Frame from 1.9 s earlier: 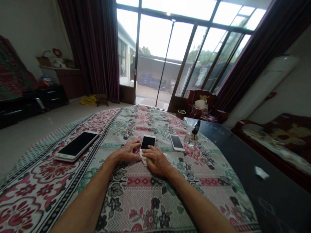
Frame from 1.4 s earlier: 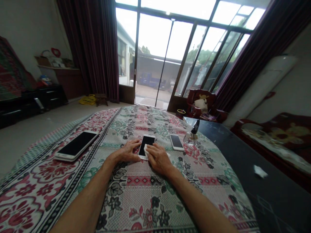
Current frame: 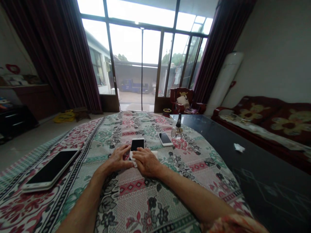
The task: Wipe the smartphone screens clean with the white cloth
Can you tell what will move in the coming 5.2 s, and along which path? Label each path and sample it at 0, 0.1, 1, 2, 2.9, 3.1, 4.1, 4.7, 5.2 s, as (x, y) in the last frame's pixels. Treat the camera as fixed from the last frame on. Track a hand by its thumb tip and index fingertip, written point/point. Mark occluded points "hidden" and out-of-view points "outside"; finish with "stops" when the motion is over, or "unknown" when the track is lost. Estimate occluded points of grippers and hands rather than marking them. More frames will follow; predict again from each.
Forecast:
white cloth: (135, 159) (135, 159) (139, 143) (135, 140) (139, 160) (139, 156) (138, 153) (140, 144) (135, 147)
right hand: (136, 161)/(131, 159) (136, 161)/(131, 159) (140, 142)/(136, 141) (137, 142)/(132, 141) (144, 158)/(134, 159) (146, 157)/(137, 158) (143, 155)/(136, 155) (141, 147)/(137, 145) (137, 149)/(134, 146)

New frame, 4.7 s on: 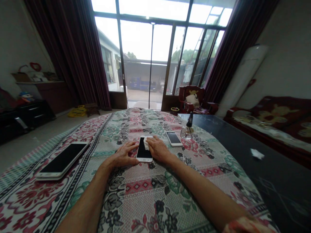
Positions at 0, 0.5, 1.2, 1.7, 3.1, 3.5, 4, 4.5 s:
white cloth: (147, 142) (142, 145) (147, 141) (144, 140) (147, 144) (141, 147) (150, 146) (144, 146)
left hand: (136, 162)/(140, 145) (137, 162)/(140, 145) (137, 162)/(140, 145) (137, 162)/(139, 146) (140, 162)/(140, 146) (140, 162)/(139, 145) (142, 162)/(141, 144) (141, 159)/(137, 137)
right hand: (149, 146)/(144, 143) (145, 147)/(141, 144) (148, 142)/(145, 142) (146, 140)/(143, 141) (150, 143)/(150, 145) (144, 147)/(141, 147) (151, 142)/(150, 142) (146, 148)/(143, 150)

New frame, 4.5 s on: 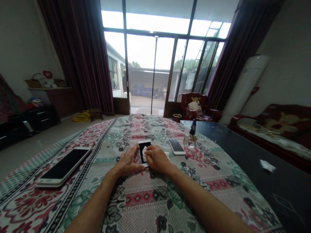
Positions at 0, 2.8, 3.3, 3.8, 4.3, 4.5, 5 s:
white cloth: (146, 153) (145, 155) (142, 158) (144, 153) (151, 149) (160, 153) (145, 144)
right hand: (147, 155)/(145, 158) (149, 157)/(144, 158) (142, 158)/(139, 158) (145, 156)/(142, 156) (153, 151)/(149, 151) (144, 157)/(140, 156) (147, 145)/(142, 144)

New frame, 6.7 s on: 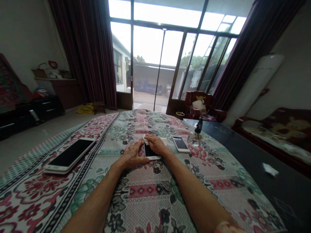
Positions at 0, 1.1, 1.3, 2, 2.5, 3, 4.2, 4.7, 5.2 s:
white cloth: (146, 140) (164, 155) (165, 156) (165, 153) (165, 153) (169, 153) (157, 148) (165, 152) (165, 152)
right hand: (149, 141)/(143, 139) (155, 159)/(145, 156) (154, 160)/(145, 157) (152, 159)/(144, 155) (149, 159)/(143, 157) (157, 155)/(150, 154) (158, 150)/(152, 147) (150, 153)/(144, 150) (148, 155)/(143, 153)

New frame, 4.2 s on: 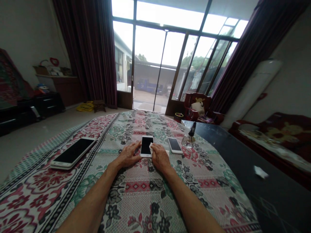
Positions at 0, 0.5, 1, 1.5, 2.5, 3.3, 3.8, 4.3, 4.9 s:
white cloth: (153, 149) (160, 152) (159, 152) (150, 144) (143, 137) (156, 150) (145, 137) (147, 149) (147, 157)
left hand: (140, 156)/(142, 141) (140, 156)/(142, 142) (140, 156)/(140, 141) (142, 155)/(144, 149) (142, 156)/(145, 155) stops
right hand: (154, 151)/(148, 147) (145, 153)/(140, 150) (144, 154)/(139, 152) (151, 146)/(146, 143) (139, 139)/(139, 135) (148, 151)/(141, 149) (142, 139)/(142, 135) (149, 152)/(143, 147) (149, 160)/(143, 155)

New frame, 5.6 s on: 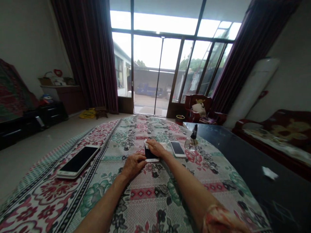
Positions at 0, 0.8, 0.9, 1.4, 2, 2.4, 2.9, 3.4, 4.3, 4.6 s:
white cloth: (147, 144) (159, 148) (159, 149) (161, 156) (148, 148) (146, 140) (149, 147) (160, 156) (148, 144) (148, 141)
left hand: (146, 161)/(148, 160) (146, 161)/(148, 161) (146, 161)/(148, 161) (144, 160)/(143, 160) (144, 158)/(146, 153) (146, 158)/(146, 156) stops
right hand: (149, 145)/(144, 144) (147, 149)/(142, 149) (147, 151)/(142, 151) (150, 163)/(144, 159) (150, 149)/(144, 148) (148, 141)/(143, 141) (148, 148)/(144, 145) (151, 160)/(145, 155) (149, 145)/(145, 144) (150, 141)/(146, 141)

